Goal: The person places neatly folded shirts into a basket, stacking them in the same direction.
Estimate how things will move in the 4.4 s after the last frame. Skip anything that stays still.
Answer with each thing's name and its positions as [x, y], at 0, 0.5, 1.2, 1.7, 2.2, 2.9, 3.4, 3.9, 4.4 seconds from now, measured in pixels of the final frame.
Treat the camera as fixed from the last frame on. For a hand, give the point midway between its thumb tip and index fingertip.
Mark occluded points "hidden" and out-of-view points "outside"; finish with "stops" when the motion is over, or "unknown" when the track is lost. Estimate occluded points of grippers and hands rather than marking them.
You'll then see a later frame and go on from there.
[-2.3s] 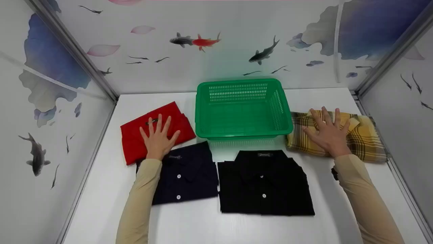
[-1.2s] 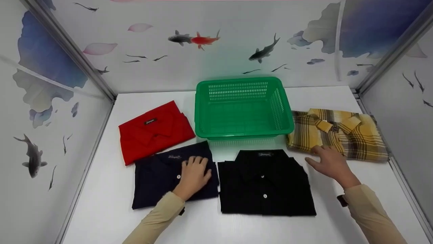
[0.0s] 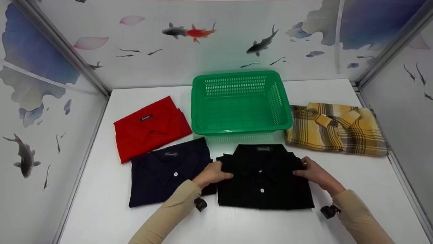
folded black shirt: [264, 178] [263, 172] [259, 170] [257, 168] [255, 157] [254, 136] [248, 110] [245, 91] [240, 101]
left hand: [231, 172] [228, 165] [222, 161] [218, 158] [215, 149] [215, 127] [209, 103] [206, 87] [207, 94]
right hand: [298, 169] [294, 158] [292, 158] [293, 157] [293, 147] [293, 126] [288, 101] [282, 81] [275, 90]

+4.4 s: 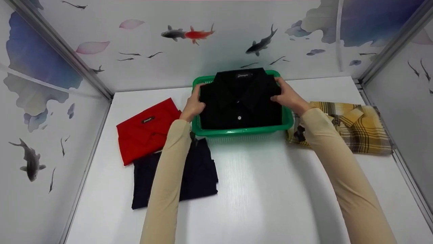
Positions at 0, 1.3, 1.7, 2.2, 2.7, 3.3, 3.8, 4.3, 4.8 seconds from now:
folded navy shirt: [186, 174] [186, 174] [186, 174] [186, 174] [186, 174] [186, 174] [186, 174] [169, 176] [168, 176]
left hand: [207, 95] [192, 102] [185, 108] [180, 118] [173, 131] [155, 146] [138, 164] [144, 175] [142, 176]
right hand: [275, 90] [281, 93] [277, 98] [268, 111] [258, 124] [245, 145] [231, 158] [216, 162] [210, 164]

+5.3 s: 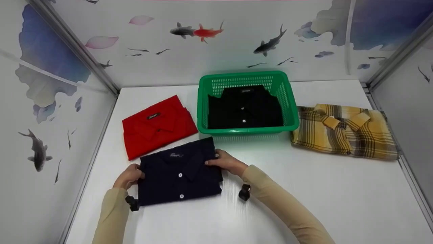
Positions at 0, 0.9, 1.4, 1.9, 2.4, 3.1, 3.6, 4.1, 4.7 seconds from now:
folded navy shirt: [180, 172] [202, 168] [217, 158] [235, 147] [247, 134] [250, 113] [249, 96] [247, 105] [247, 106]
left hand: [147, 172] [168, 165] [182, 152] [199, 141] [209, 127] [209, 106] [209, 92] [208, 101] [210, 103]
right hand: [211, 159] [237, 154] [254, 146] [273, 139] [286, 128] [288, 106] [288, 89] [283, 100] [289, 103]

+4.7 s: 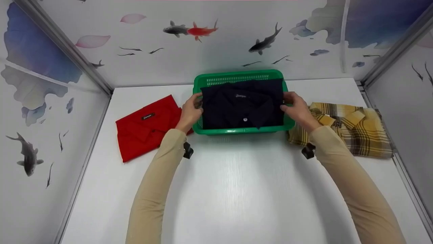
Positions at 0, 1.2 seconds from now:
left hand: [205, 103] [188, 123]
right hand: [284, 102] [307, 123]

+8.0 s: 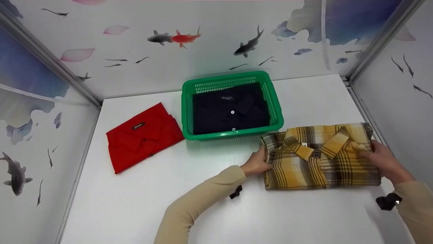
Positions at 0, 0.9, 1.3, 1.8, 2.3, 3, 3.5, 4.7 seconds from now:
folded yellow plaid shirt: [319, 157] [305, 159] [292, 155] [276, 143] [263, 121] [242, 102] [235, 105] [234, 108]
left hand: [272, 156] [257, 163] [244, 159] [225, 144] [213, 127] [197, 106] [195, 107] [178, 118]

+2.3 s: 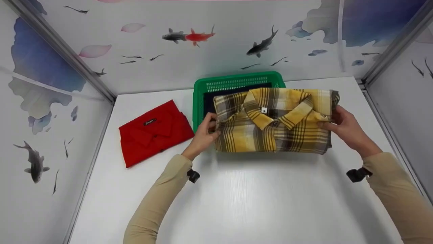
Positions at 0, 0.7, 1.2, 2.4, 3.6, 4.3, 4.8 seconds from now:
folded yellow plaid shirt: [274, 121] [253, 101] [246, 104] [245, 108] stops
left hand: [223, 126] [208, 104] [206, 106] [189, 116] [136, 148] [138, 154] [135, 156]
right hand: [320, 117] [298, 90] [285, 93] [306, 115] [295, 134] [293, 136] [280, 143]

